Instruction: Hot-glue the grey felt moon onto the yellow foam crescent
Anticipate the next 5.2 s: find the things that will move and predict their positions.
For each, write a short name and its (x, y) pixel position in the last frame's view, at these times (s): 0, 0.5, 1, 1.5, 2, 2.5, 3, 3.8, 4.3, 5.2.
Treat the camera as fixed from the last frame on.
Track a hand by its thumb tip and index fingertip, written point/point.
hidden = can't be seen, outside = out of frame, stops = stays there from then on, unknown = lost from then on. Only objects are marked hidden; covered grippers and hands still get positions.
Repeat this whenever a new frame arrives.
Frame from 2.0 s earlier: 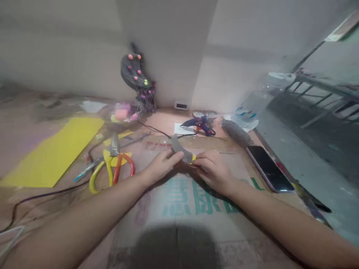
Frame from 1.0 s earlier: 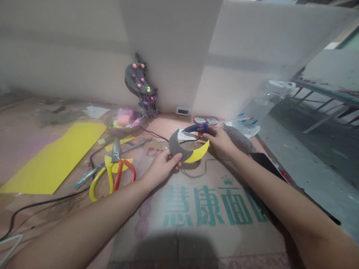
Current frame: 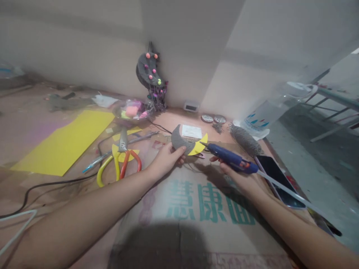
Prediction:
blue hot glue gun: (231, 158) (219, 167) (217, 167) (217, 167) (217, 167) (217, 167) (218, 166) (218, 166) (218, 165) (219, 162)
right hand: (218, 161)/(215, 160) (208, 173)/(213, 173) (207, 173)/(212, 171) (207, 172)/(213, 172) (208, 172)/(214, 173) (208, 172)/(214, 173) (208, 171)/(214, 173) (208, 170)/(214, 173) (209, 169)/(214, 171) (211, 166)/(214, 166)

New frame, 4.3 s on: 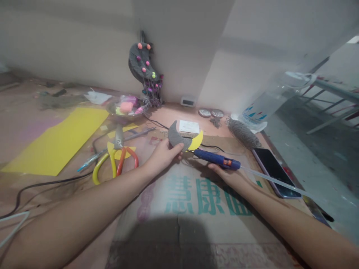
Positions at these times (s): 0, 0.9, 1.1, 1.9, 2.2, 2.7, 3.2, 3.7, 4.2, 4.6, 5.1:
blue hot glue gun: (216, 159) (217, 157) (218, 157) (220, 154) (221, 153) (222, 152) (222, 152) (222, 152) (221, 152) (238, 136) (211, 120)
right hand: (208, 163)/(213, 165) (209, 160)/(212, 161) (209, 160)/(211, 159) (211, 156)/(211, 153) (212, 156)/(211, 153) (213, 155)/(213, 154) (213, 154)/(213, 154) (212, 154)/(213, 153) (214, 156)/(216, 155) (230, 142)/(228, 140) (210, 127)/(210, 126)

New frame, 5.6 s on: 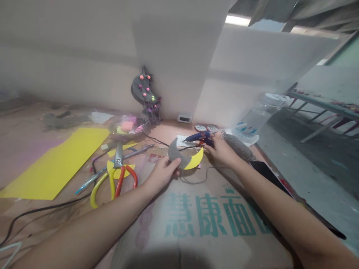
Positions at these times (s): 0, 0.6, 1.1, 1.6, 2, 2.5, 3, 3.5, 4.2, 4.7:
grey and yellow crescent moon: (184, 161) (184, 163) (188, 163) (188, 167) (190, 167) (190, 167) (187, 167) (186, 168) (186, 169) (188, 174)
left hand: (182, 158)/(181, 163) (183, 160)/(176, 145) (187, 175)/(186, 158) (191, 175)/(185, 165) (191, 174)/(184, 168) (186, 176)/(184, 169) (182, 161)/(178, 145) (182, 160)/(181, 166) (183, 161)/(182, 166) (187, 165)/(184, 169)
right hand: (205, 146)/(207, 137) (189, 192)/(191, 193) (201, 183)/(197, 182) (208, 169)/(203, 169) (208, 164)/(205, 164) (207, 165)/(202, 162) (203, 170)/(199, 162) (202, 172)/(197, 166) (205, 165)/(204, 166) (206, 165)/(205, 166)

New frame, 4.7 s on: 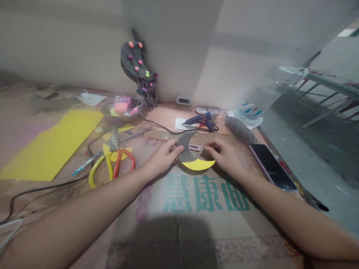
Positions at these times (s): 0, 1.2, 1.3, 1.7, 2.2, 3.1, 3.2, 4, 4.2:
grey and yellow crescent moon: (187, 156) (186, 149) (187, 148) (188, 149) (186, 151) (188, 154) (188, 154) (189, 155) (191, 160)
left hand: (185, 147)/(183, 151) (180, 142)/(176, 127) (185, 147)/(183, 133) (187, 154)/(185, 141) (187, 155)/(184, 142) (186, 158)/(189, 145) (187, 159)/(189, 145) (186, 158)/(189, 146) (189, 164)/(194, 152)
right hand: (205, 148)/(204, 149) (197, 156)/(199, 164) (199, 154)/(198, 163) (195, 156)/(199, 169) (203, 149)/(202, 143) (197, 156)/(194, 152) (198, 155)/(196, 151) (200, 153)/(196, 153) (200, 154)/(194, 159)

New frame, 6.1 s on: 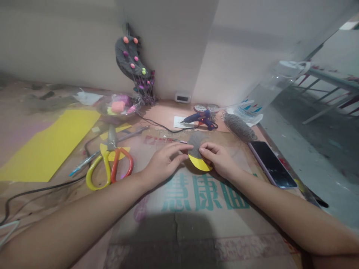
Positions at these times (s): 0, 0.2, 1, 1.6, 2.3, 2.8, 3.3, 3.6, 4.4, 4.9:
grey and yellow crescent moon: (195, 153) (195, 154) (196, 154) (195, 155) (194, 153) (193, 153) (191, 154) (191, 154) (188, 152) (187, 151)
left hand: (188, 156)/(193, 148) (187, 154)/(192, 148) (186, 155)/(192, 151) (186, 155)/(192, 149) (182, 149)/(186, 136) (189, 158)/(191, 147) (180, 145)/(185, 147) (181, 144)/(181, 147) (182, 145)/(180, 153) (181, 144)/(179, 153)
right hand: (199, 149)/(201, 154) (198, 150)/(200, 155) (198, 149)/(200, 154) (198, 150)/(201, 154) (198, 150)/(200, 154) (196, 151)/(198, 154) (196, 151)/(198, 155) (196, 152)/(197, 156) (199, 150)/(193, 150) (197, 155)/(196, 153)

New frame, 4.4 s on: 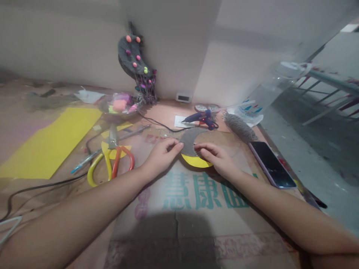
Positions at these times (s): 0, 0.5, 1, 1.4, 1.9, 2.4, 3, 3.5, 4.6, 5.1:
grey and yellow crescent moon: (188, 151) (188, 150) (189, 150) (187, 149) (186, 149) (187, 149) (182, 146) (184, 149) (185, 149) (183, 152)
left hand: (183, 144)/(181, 152) (182, 143)/(179, 152) (183, 145)/(179, 154) (181, 141)/(178, 150) (181, 141)/(178, 150) (181, 142)/(179, 149) (188, 149)/(187, 148) (187, 148)/(188, 146) (188, 149)/(187, 150) (187, 149)/(187, 150)
right hand: (200, 150)/(194, 149) (197, 154)/(197, 152) (197, 150)/(199, 152) (204, 145)/(198, 145) (201, 155)/(193, 152) (201, 154)/(195, 147) (200, 150)/(192, 144) (201, 150)/(193, 145) (204, 157)/(194, 149) (201, 158)/(196, 152)

